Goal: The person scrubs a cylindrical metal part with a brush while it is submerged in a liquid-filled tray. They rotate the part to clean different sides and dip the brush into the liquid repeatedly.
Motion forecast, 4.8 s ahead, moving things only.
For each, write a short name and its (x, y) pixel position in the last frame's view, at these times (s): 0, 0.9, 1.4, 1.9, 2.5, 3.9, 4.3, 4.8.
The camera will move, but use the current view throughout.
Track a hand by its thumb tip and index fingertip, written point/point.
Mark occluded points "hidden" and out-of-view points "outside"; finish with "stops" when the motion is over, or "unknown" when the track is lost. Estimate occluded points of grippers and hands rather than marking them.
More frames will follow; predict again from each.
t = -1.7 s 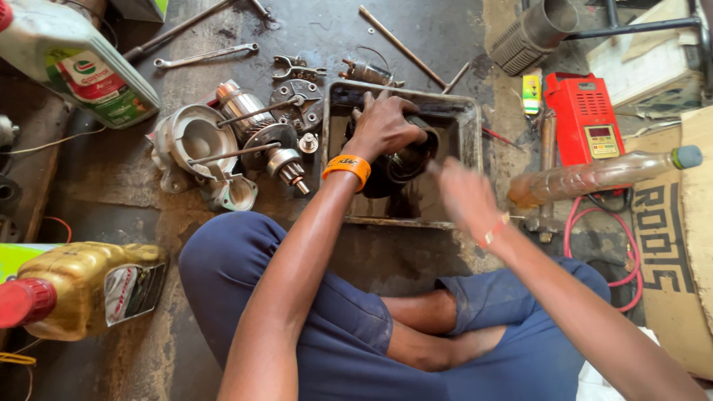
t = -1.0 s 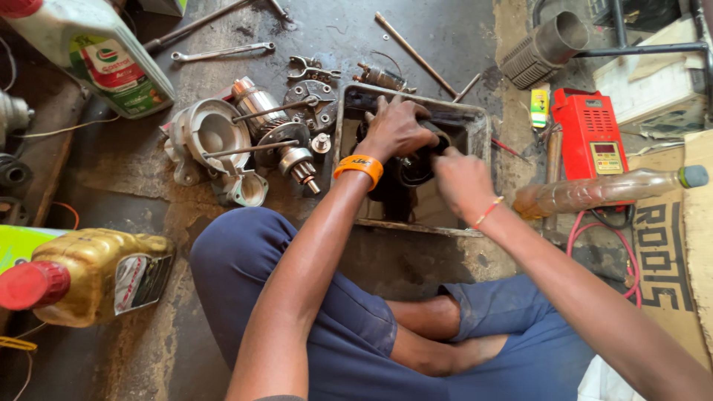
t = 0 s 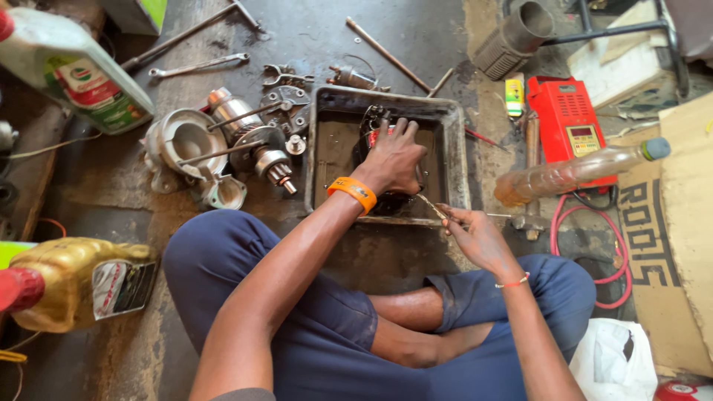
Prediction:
black cylindrical metal motor housing: (388, 156) (411, 157) (387, 155) (358, 159) (410, 155) (364, 163) (377, 152) (392, 152)
worn toothbrush: (437, 211) (445, 210) (438, 211) (437, 216) (437, 214) (442, 207) (445, 201) (454, 195)
left hand: (411, 184)/(414, 159) (392, 200)/(403, 122) (429, 190)/(436, 131) (387, 201)/(392, 139) (419, 191)/(424, 124) (387, 196)/(399, 127) (401, 181)/(405, 123) (396, 192)/(387, 121)
right hand: (446, 222)/(439, 209) (458, 224)/(449, 211) (451, 227)/(443, 212) (451, 234)/(443, 220) (450, 232)/(445, 218) (457, 221)/(449, 211) (456, 209)/(453, 205) (467, 206)/(463, 200)

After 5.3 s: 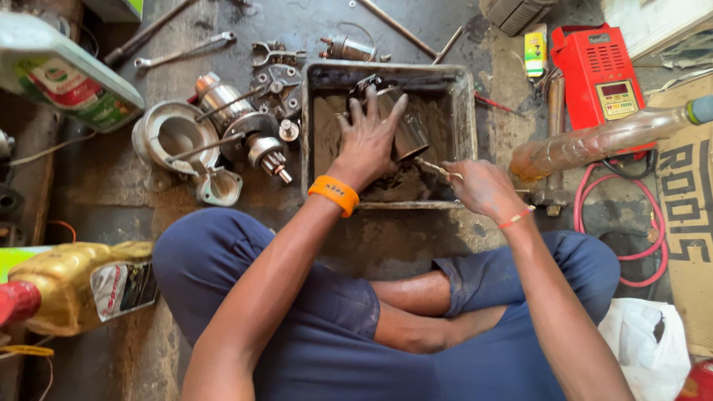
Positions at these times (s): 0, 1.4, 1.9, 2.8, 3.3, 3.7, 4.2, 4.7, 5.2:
black cylindrical metal motor housing: (397, 125) (394, 131) (389, 126) (390, 127) (391, 124) (391, 121) (390, 123) (404, 137) (406, 136)
worn toothbrush: (439, 169) (399, 178) (391, 166) (391, 169) (393, 158) (392, 158) (394, 166) (422, 200) (453, 207)
left hand: (394, 167)/(402, 93) (400, 146)/(397, 100) (394, 137)/(390, 97) (393, 140)/(391, 96) (396, 136)/(390, 97) (395, 134)/(388, 95) (395, 138)/(390, 95) (419, 165)/(417, 122) (395, 191)/(376, 100)
right hand: (451, 180)/(441, 168) (405, 178)/(399, 178) (400, 172)/(402, 174) (399, 175)/(389, 167) (399, 167)/(393, 162) (398, 164)/(394, 158) (409, 186)/(397, 175) (430, 218)/(421, 220) (468, 225)/(455, 204)

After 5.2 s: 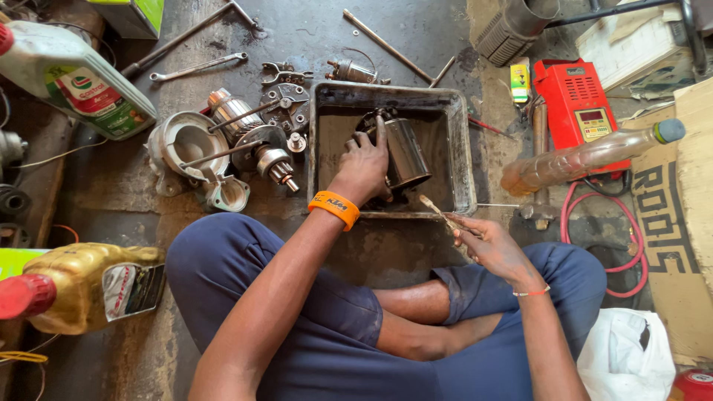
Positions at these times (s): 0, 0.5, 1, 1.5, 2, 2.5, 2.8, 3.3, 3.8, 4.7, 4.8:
black cylindrical metal motor housing: (401, 151) (416, 150) (419, 147) (401, 143) (405, 139) (404, 138) (402, 135) (404, 133) (404, 139) (399, 151) (404, 154)
worn toothbrush: (443, 218) (439, 224) (451, 207) (435, 203) (417, 184) (406, 186) (407, 174) (405, 178) (407, 187) (435, 202) (439, 206)
left hand: (390, 202)/(374, 119) (417, 188)/(401, 112) (410, 190)/(411, 116) (393, 172)/(390, 103) (394, 169)/(383, 104) (393, 169)/(384, 104) (391, 169)/(385, 104) (391, 167)/(385, 101) (394, 168)/(384, 101) (415, 183)/(415, 120) (415, 184)/(412, 115)
right hand: (458, 235)/(446, 216) (452, 241)/(443, 225) (473, 222)/(466, 216) (453, 214)/(455, 220) (423, 196)/(417, 200) (408, 185)/(403, 180) (408, 183)/(404, 178) (408, 182)/(403, 180) (415, 198)/(412, 199) (451, 220)/(444, 204) (456, 223)/(450, 211)

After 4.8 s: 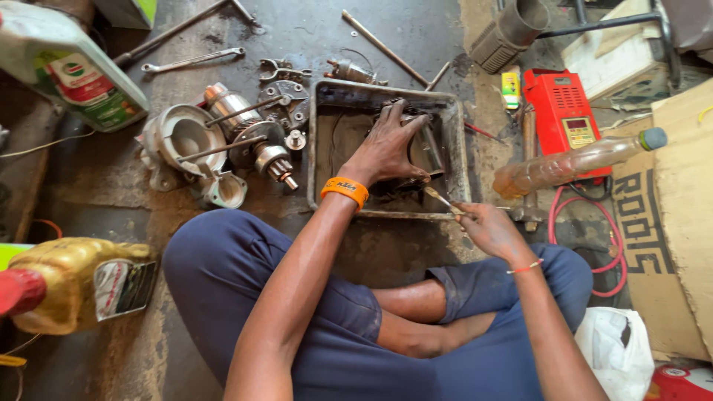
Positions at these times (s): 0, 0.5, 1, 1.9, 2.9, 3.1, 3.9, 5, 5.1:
black cylindrical metal motor housing: (416, 148) (420, 140) (418, 137) (417, 129) (417, 133) (416, 136) (439, 149) (421, 139) (422, 140)
worn toothbrush: (444, 202) (440, 200) (437, 171) (423, 166) (434, 179) (420, 189) (464, 209) (436, 178) (433, 174)
left hand: (425, 179)/(427, 110) (416, 180)/(423, 106) (413, 161)/(402, 99) (415, 162)/(405, 97) (415, 160)/(403, 97) (413, 162)/(406, 97) (425, 194)/(431, 118) (422, 159)/(414, 107) (420, 159)/(414, 110)
right hand: (462, 219)/(454, 207) (457, 203)/(449, 200) (457, 194)/(446, 180) (428, 185)/(428, 181) (443, 201)/(436, 194) (438, 211)/(433, 203) (475, 223)/(472, 205) (438, 194)/(435, 194) (443, 190)/(440, 189)

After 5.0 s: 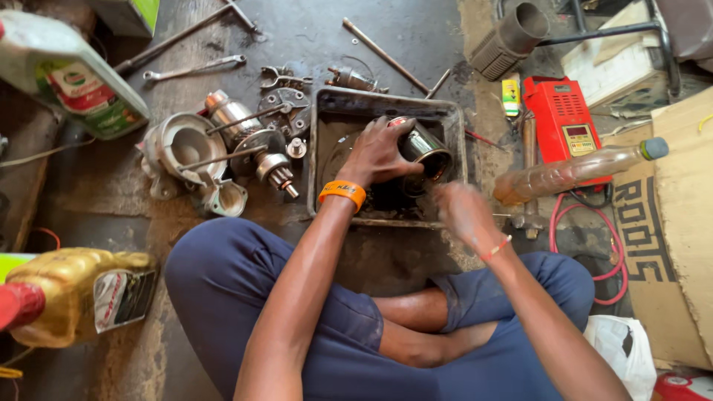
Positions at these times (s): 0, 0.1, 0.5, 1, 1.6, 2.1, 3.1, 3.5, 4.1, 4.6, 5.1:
black cylindrical metal motor housing: (420, 150) (422, 151) (420, 148) (421, 149) (421, 156) (421, 153) (422, 154) (429, 157) (426, 164) (415, 166) (418, 160)
worn toothbrush: (436, 189) (433, 185) (428, 185) (421, 185) (442, 201) (426, 194) (429, 192) (430, 191) (441, 200) stops
left hand: (422, 171)/(413, 119) (419, 170)/(413, 122) (419, 173)/(414, 121) (417, 165)/(407, 119) (417, 164)/(403, 118) (417, 163)/(406, 117) (427, 177)/(420, 123) (433, 187)/(432, 126) (416, 202)/(424, 126) (406, 204)/(397, 132) (418, 185)/(405, 138)
right hand: (438, 205)/(435, 205) (442, 201)/(440, 200) (436, 193)/(435, 192) (436, 196)/(424, 183) (454, 210)/(458, 213) (457, 214)/(446, 202) (432, 197)/(433, 200) (430, 202)/(428, 204) (444, 206)/(437, 196) stops

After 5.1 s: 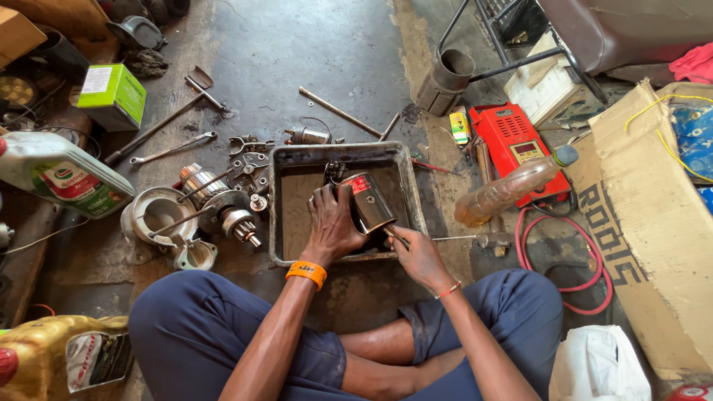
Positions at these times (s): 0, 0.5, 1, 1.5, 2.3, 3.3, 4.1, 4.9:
black cylindrical metal motor housing: (363, 204) (354, 206) (351, 206) (321, 206) (359, 202) (334, 205) stops
worn toothbrush: (396, 236) (394, 236) (390, 234) (382, 239) (408, 247) (393, 231) (361, 235) hidden
left hand: (368, 226)/(347, 186) (356, 238)/(335, 175) (353, 234)/(347, 183) (354, 237)/(346, 174) (355, 235)/(352, 166) (351, 213)/(333, 174) (354, 210)/(332, 173) (357, 211)/(332, 178)
right hand: (392, 240)/(387, 231) (390, 240)/(389, 226) (393, 239)/(384, 225) (399, 250)/(385, 239) (425, 259)/(412, 250) (411, 243)/(407, 238) (358, 246)/(354, 243) (353, 246)/(348, 241)

